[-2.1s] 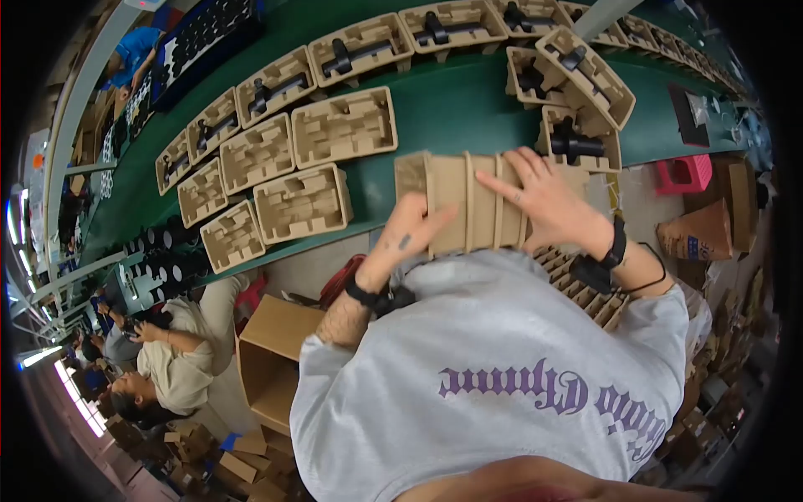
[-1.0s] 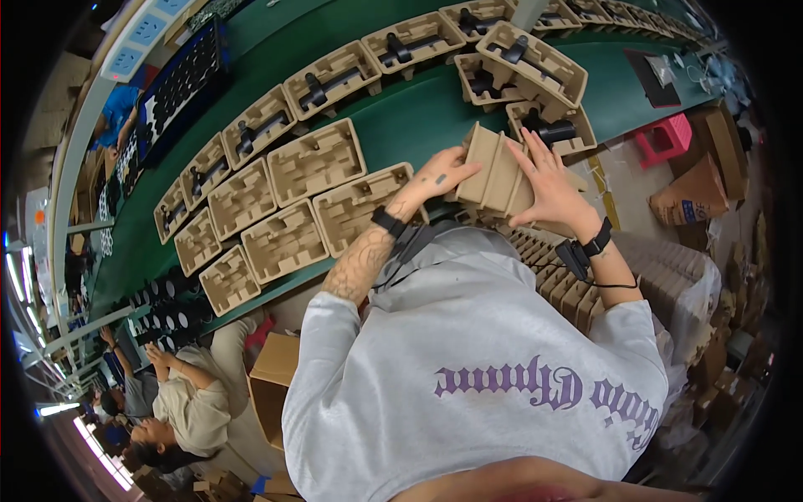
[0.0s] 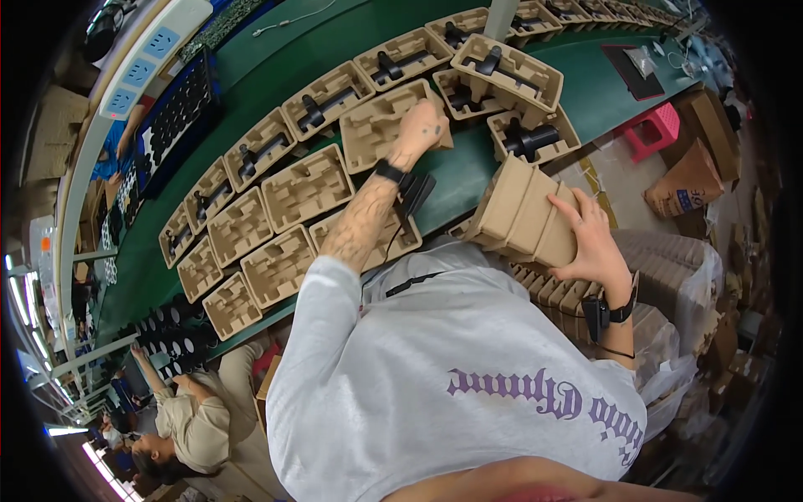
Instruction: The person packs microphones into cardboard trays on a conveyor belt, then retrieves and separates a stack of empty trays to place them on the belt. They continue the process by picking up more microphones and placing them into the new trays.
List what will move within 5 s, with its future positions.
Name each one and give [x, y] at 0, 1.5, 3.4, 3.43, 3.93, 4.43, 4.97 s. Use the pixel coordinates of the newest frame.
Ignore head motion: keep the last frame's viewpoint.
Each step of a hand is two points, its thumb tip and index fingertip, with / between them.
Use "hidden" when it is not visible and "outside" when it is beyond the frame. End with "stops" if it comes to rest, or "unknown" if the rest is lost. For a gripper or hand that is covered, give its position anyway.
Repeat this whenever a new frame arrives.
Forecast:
molded cardboard tray: [504, 203] [464, 179] [454, 164] [456, 165] [435, 168] stops
molded cardboard tray: [532, 217] [524, 192] [593, 205] [598, 208] [601, 208] [563, 184] [443, 115]
molded cardboard tray: [562, 231] [649, 219] [516, 69] stops
left hand: [443, 115]/[431, 110] [476, 173]/[478, 172] [508, 161]/[490, 146] [508, 160]/[490, 144] [492, 162]/[470, 139] [472, 175]/[473, 159] [400, 235]/[410, 203]
right hand: [561, 270]/[557, 196] [660, 277]/[698, 216] [605, 235]/[641, 195] [607, 236]/[644, 199] [615, 241]/[652, 218] [601, 224]/[621, 184] [475, 148]/[510, 102]

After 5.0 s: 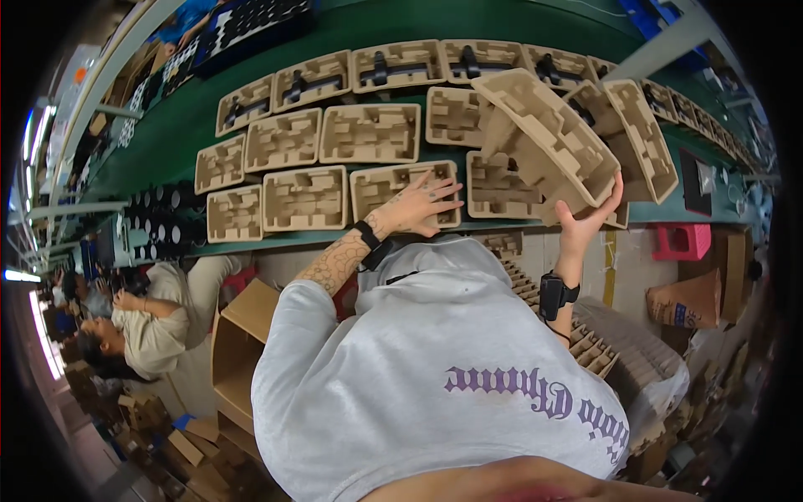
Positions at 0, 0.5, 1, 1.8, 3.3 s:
molded cardboard tray: [545, 141] [461, 129] [315, 106] [197, 129] [211, 124]
left hand: [434, 228]/[461, 205] [245, 450]/[241, 456] [233, 245]/[241, 234] [205, 127]/[207, 131] [207, 192]/[192, 190]
right hand: [559, 198]/[619, 173] [532, 183]/[547, 129] [354, 171]/[426, 65] [449, 155]/[453, 146] [350, 132]/[354, 122]

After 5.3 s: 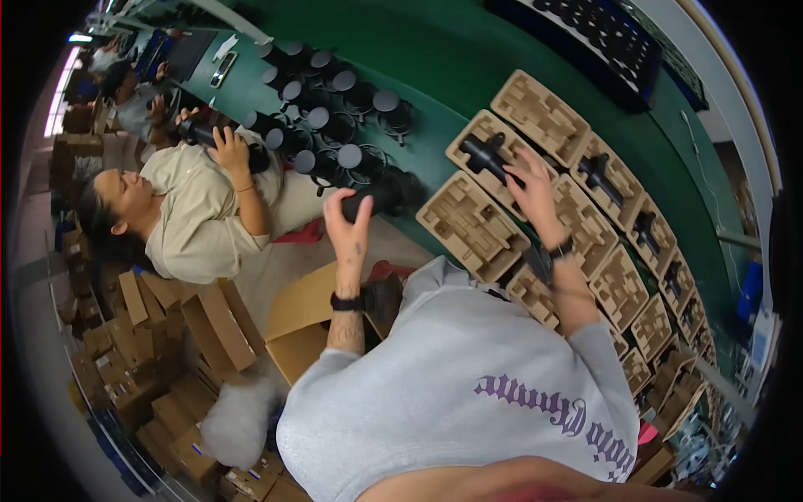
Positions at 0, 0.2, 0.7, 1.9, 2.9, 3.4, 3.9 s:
molded cardboard tray: [582, 223] [582, 223] [582, 223] [582, 223] [582, 223] [554, 203] [543, 204]
black microphone: [380, 198] [429, 198] [471, 208] [454, 208] [438, 198] stops
black microphone: hidden hidden hidden [392, 158] [547, 198] [540, 196] [537, 203]
black microphone: [359, 163] [359, 163] [360, 155] [373, 245] [414, 233] [408, 230] [462, 201]
left hand: [369, 202]/[359, 192] [405, 203]/[432, 200] [374, 145]/[359, 134] [353, 177]/[353, 159] [476, 219]/[500, 232] [469, 215]/[492, 224] [491, 242]/[506, 240]
right hand: [510, 181]/[509, 169] [435, 246]/[442, 189] [480, 236]/[494, 203] [472, 222]/[468, 191] [556, 230]/[561, 209] [549, 190]/[571, 176] [484, 245]/[480, 201]

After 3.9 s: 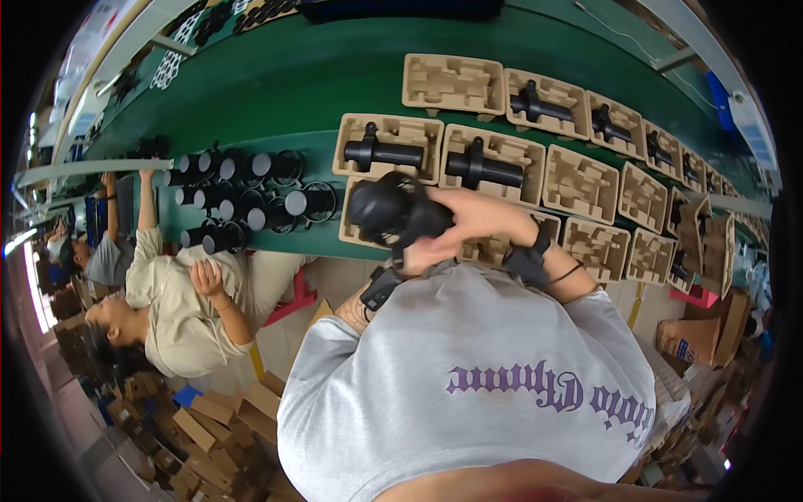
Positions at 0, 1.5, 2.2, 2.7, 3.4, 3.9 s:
black microphone: [399, 211] [464, 84] [485, 87] stops
black microphone: hidden hidden [266, 212] [304, 173] [491, 230] [485, 225]
black microphone: [310, 202] [308, 199] [290, 260] [313, 283] [281, 195] [282, 206]
black microphone: hidden hidden hidden hidden [244, 156] [260, 170]
left hand: [448, 233]/[463, 220] [315, 186]/[295, 189] [268, 217]/[248, 193] [309, 218]/[324, 198] [255, 160]/[239, 146] [264, 159]/[251, 154]
right hand: [441, 241]/[416, 200] [458, 97]/[457, 80] [556, 139]/[547, 130] [422, 245]/[414, 193] [508, 250]/[501, 225] [482, 251]/[468, 234]

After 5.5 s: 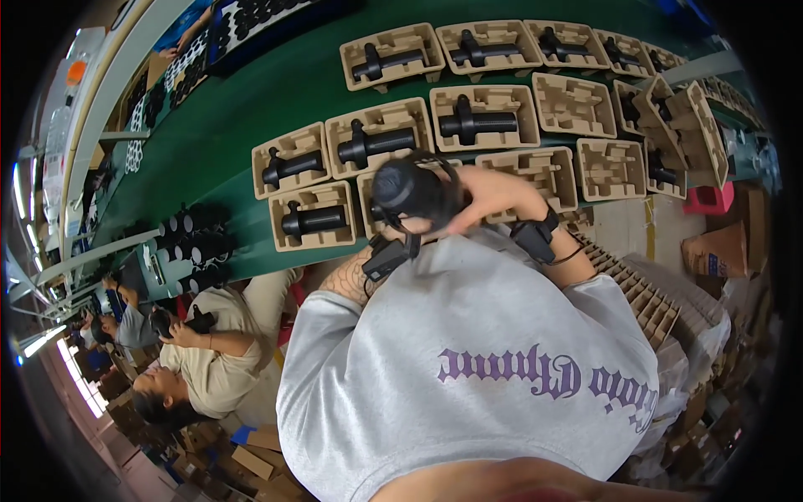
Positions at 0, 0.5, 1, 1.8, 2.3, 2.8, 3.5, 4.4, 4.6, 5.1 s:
black microphone: [417, 192] [526, 179] [510, 183] [515, 185] stops
black microphone: hidden hidden hidden hidden hidden hidden [219, 191] [563, 92] [555, 99] [564, 107]
black microphone: hidden hidden hidden hidden hidden [249, 246] [244, 270] [391, 274] [389, 279] [442, 190]
left hand: [445, 201]/[458, 181] [455, 168]/[470, 179] [440, 175]/[452, 182] [418, 180]/[430, 180] [334, 170]/[329, 160] [230, 235]/[228, 241] [206, 224]/[204, 210] [418, 207]/[434, 197] [409, 211]/[424, 199] [487, 191]/[508, 191]
right hand: [454, 227]/[432, 193] [541, 192]/[540, 167] [515, 188]/[522, 161] [509, 189]/[512, 161] [508, 186]/[513, 164] [541, 164]/[535, 153] [472, 193]/[470, 165] [580, 109]/[576, 80] [575, 101]/[567, 80] [519, 188]/[494, 145]

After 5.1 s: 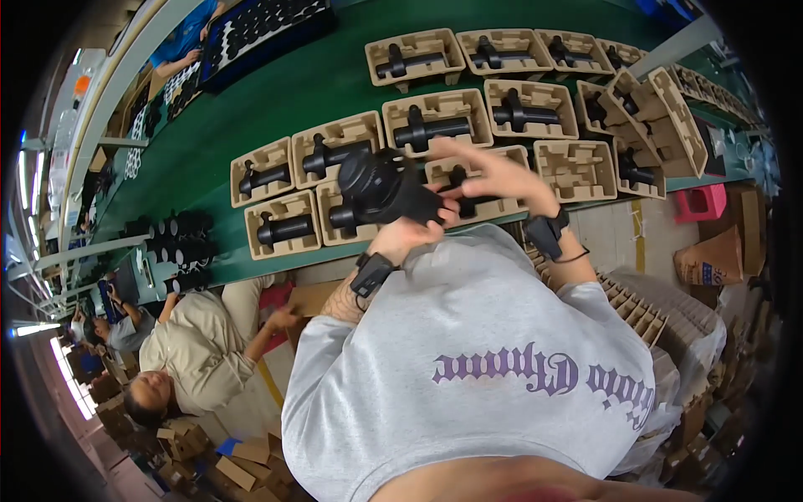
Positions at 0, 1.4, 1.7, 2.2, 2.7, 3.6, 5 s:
molded cardboard tray: [531, 110] [531, 110] [531, 110] [531, 106] [531, 115] [356, 82] [378, 88]
molded cardboard tray: [261, 172] [261, 172] [261, 172] [264, 174] [267, 174] [187, 179] [184, 182]
molded cardboard tray: [336, 148] [336, 148] [336, 148] [341, 150] [344, 149] [226, 139] [226, 154]
molded cardboard tray: [437, 123] [437, 123] [437, 123] [437, 125] [438, 127] [304, 100] [315, 117]
black microphone: [262, 177] [262, 177] [262, 177] [263, 179] [267, 180] [188, 183] [184, 183]
black microphone: [329, 156] [329, 156] [329, 156] [337, 158] [342, 157] [223, 143] [225, 158]
black microphone: [430, 131] [430, 131] [430, 131] [429, 131] [433, 134] [300, 106] [312, 124]
black microphone: [523, 114] [523, 114] [523, 114] [525, 111] [525, 118] [354, 81] [378, 93]
black microphone: [386, 188] [561, 172] [569, 174] [569, 174] [569, 174] [569, 174] hidden
left hand: [434, 190]/[453, 189] [347, 181]/[358, 175] [261, 151]/[264, 153] [307, 162]/[298, 169] [310, 159]/[302, 165] [207, 157]/[204, 163] [242, 263]/[235, 261]
right hand: [460, 183]/[438, 146] [546, 184]/[565, 165] [536, 120]/[538, 113] [491, 132]/[505, 119] [491, 133]/[500, 129] [334, 91]/[346, 87] [401, 78]/[409, 81]

